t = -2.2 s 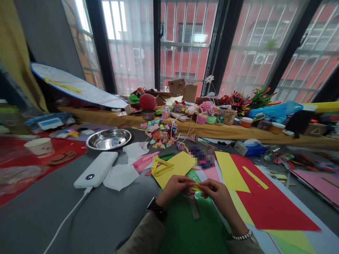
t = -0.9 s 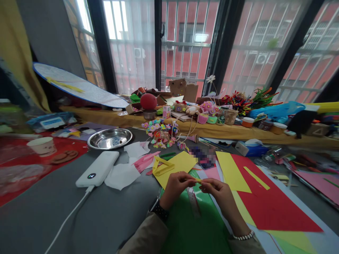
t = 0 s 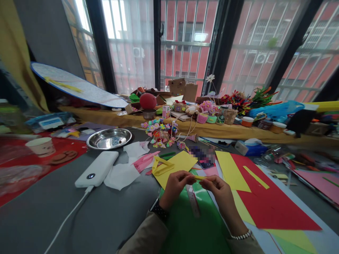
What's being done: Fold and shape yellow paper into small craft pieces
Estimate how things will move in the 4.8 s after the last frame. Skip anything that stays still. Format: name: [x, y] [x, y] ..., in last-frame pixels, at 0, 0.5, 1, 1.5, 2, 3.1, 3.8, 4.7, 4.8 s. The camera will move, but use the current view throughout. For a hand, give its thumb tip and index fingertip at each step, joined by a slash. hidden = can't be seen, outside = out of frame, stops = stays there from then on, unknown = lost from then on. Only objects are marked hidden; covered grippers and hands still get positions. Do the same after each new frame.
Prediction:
small folded yellow paper: [199, 178] [201, 178] [200, 179] [198, 182] stops
left hand: [194, 176]/[195, 178] [194, 177]/[194, 175] [196, 181]/[196, 179] [196, 182]/[196, 182] [196, 183]/[197, 183] [195, 183]/[198, 180] [198, 186]/[198, 184] stops

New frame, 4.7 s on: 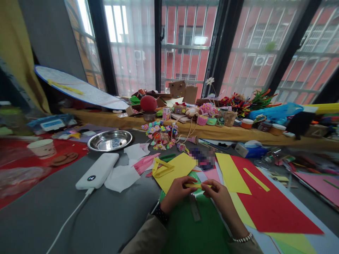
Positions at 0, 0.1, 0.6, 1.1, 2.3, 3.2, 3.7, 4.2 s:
small folded yellow paper: [197, 186] [198, 186] [198, 188] [197, 186] [197, 182] [199, 182] [199, 181] [198, 179]
left hand: [198, 188]/[198, 184] [197, 186]/[198, 185] [194, 186]/[197, 186] [192, 185]/[196, 182] [195, 183]/[195, 178] [195, 181]/[196, 181] [194, 180]/[193, 178] [192, 178]/[191, 177]
right hand: [202, 185]/[202, 186] [203, 184]/[202, 186] [203, 187]/[199, 185] [203, 187]/[200, 184] [204, 185]/[202, 183] [206, 182]/[204, 182] stops

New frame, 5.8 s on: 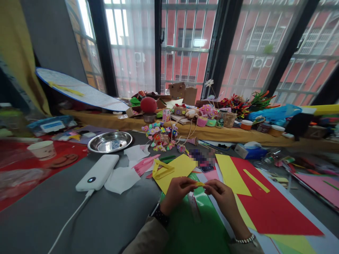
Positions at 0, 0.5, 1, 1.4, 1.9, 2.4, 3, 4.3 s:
small folded yellow paper: [200, 184] [200, 185] [199, 186] [199, 187] [199, 187] [197, 184] [200, 195] [197, 190]
right hand: [205, 185]/[205, 187] [204, 186]/[202, 186] [204, 185]/[202, 185] [202, 186]/[201, 187] [202, 187]/[201, 189] [201, 186]/[200, 190] [200, 186]/[194, 192] [198, 187]/[197, 192]

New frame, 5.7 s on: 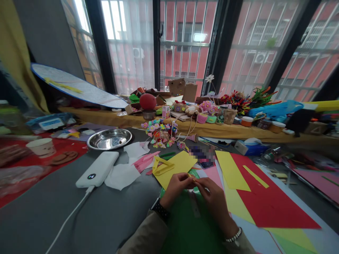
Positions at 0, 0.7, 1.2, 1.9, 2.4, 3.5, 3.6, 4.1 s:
small folded yellow paper: [194, 181] [194, 177] [191, 178] [190, 178] [187, 178] [190, 174] stops
left hand: [195, 178]/[196, 180] [192, 175]/[193, 173] [195, 177]/[194, 180] [195, 177]/[195, 180] [197, 180]/[196, 185] [198, 183]/[196, 181] stops
right hand: [199, 184]/[194, 182] [199, 183]/[198, 186] [198, 185]/[196, 183] [199, 182]/[198, 186] [198, 183]/[197, 188] stops

